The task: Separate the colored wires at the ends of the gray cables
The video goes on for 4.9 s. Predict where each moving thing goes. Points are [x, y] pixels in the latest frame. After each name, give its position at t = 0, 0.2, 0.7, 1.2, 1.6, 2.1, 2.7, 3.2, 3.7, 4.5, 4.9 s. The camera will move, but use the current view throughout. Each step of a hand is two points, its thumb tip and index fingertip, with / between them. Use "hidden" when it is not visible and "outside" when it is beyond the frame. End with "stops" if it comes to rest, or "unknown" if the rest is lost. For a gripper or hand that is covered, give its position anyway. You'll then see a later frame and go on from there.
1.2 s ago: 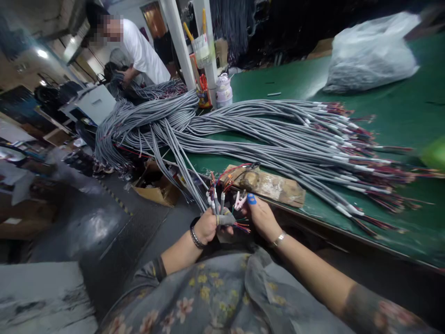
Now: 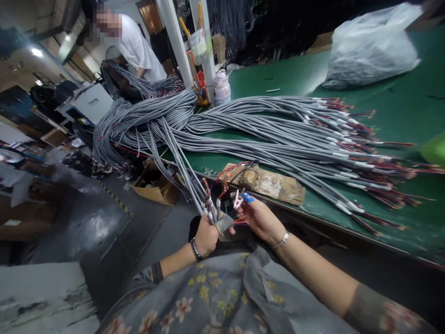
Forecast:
right hand: [242, 193]/[236, 199] [243, 191]/[235, 200] [241, 188]/[233, 195] [240, 194]/[235, 199] [246, 193]/[241, 204] [241, 190]/[233, 196] [231, 219]/[234, 220] [233, 216]/[233, 220] [242, 190]/[236, 202] [244, 188]/[236, 198] [242, 192]/[236, 200]

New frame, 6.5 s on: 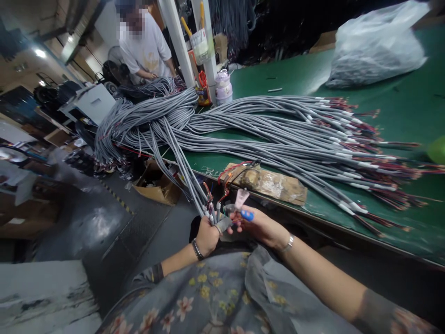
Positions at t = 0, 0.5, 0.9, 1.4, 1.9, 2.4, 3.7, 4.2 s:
left hand: [233, 217]/[228, 228] [238, 222]/[231, 232] [231, 212]/[230, 226] [237, 211]/[232, 221] [237, 210]/[232, 222] [233, 219]/[232, 232] [237, 218]/[233, 228] [239, 224]/[234, 230]
right hand: [240, 211]/[232, 214] [230, 216]/[232, 219] [232, 214]/[235, 219] [244, 189]/[231, 195] [242, 187]/[234, 195] [242, 221]/[238, 220] [233, 215]/[232, 215] [229, 217]/[232, 217]

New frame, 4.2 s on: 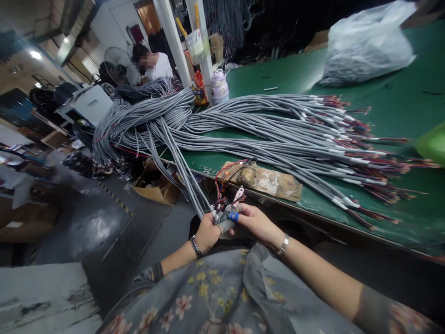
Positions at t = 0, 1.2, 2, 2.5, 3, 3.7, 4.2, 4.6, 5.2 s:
left hand: [237, 221]/[231, 227] [230, 217]/[228, 228] [228, 212]/[228, 225] [226, 210]/[225, 223] [229, 214]/[225, 227] [236, 224]/[230, 234] [227, 213]/[227, 227] [232, 207]/[232, 219] [234, 207]/[232, 219]
right hand: [226, 215]/[229, 215] [239, 204]/[245, 207] [228, 215]/[233, 216] [227, 216]/[232, 216] [237, 209]/[238, 209] [231, 215]/[233, 217] [233, 215]/[236, 216] [238, 193]/[237, 203] [240, 186]/[232, 196]

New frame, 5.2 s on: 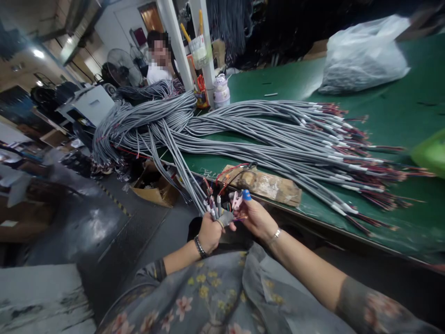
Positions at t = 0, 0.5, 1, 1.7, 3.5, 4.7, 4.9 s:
left hand: [234, 211]/[232, 222] [229, 219]/[228, 230] [229, 218]/[228, 232] [232, 220]/[230, 233] [232, 210]/[233, 222] [241, 231]/[234, 237] [230, 219]/[229, 230]
right hand: [241, 189]/[233, 199] [239, 220]/[236, 222] [236, 220]/[234, 222] [236, 216]/[237, 217] [242, 192]/[228, 198] [236, 219]/[234, 220] [241, 200]/[235, 211]

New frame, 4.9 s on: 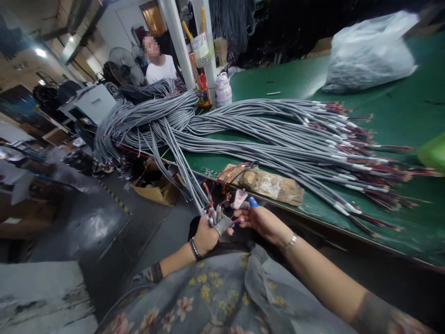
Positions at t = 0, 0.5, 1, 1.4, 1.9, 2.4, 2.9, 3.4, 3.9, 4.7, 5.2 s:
left hand: [232, 218]/[230, 229] [233, 208]/[230, 219] [233, 209]/[231, 220] [236, 220]/[232, 231] [241, 230]/[235, 237] [239, 227]/[234, 236] [234, 222]/[231, 233] [229, 218]/[229, 229] [225, 214]/[225, 222] [237, 211]/[233, 219] [239, 214]/[235, 224]
right hand: [243, 199]/[236, 210] [245, 192]/[241, 204] [245, 188]/[235, 199] [239, 212]/[238, 218] [236, 219]/[235, 223] [233, 220]/[234, 222] [231, 218]/[232, 220] [228, 217]/[233, 221] [228, 218]/[233, 221] [243, 189]/[233, 200] [243, 194]/[239, 202]

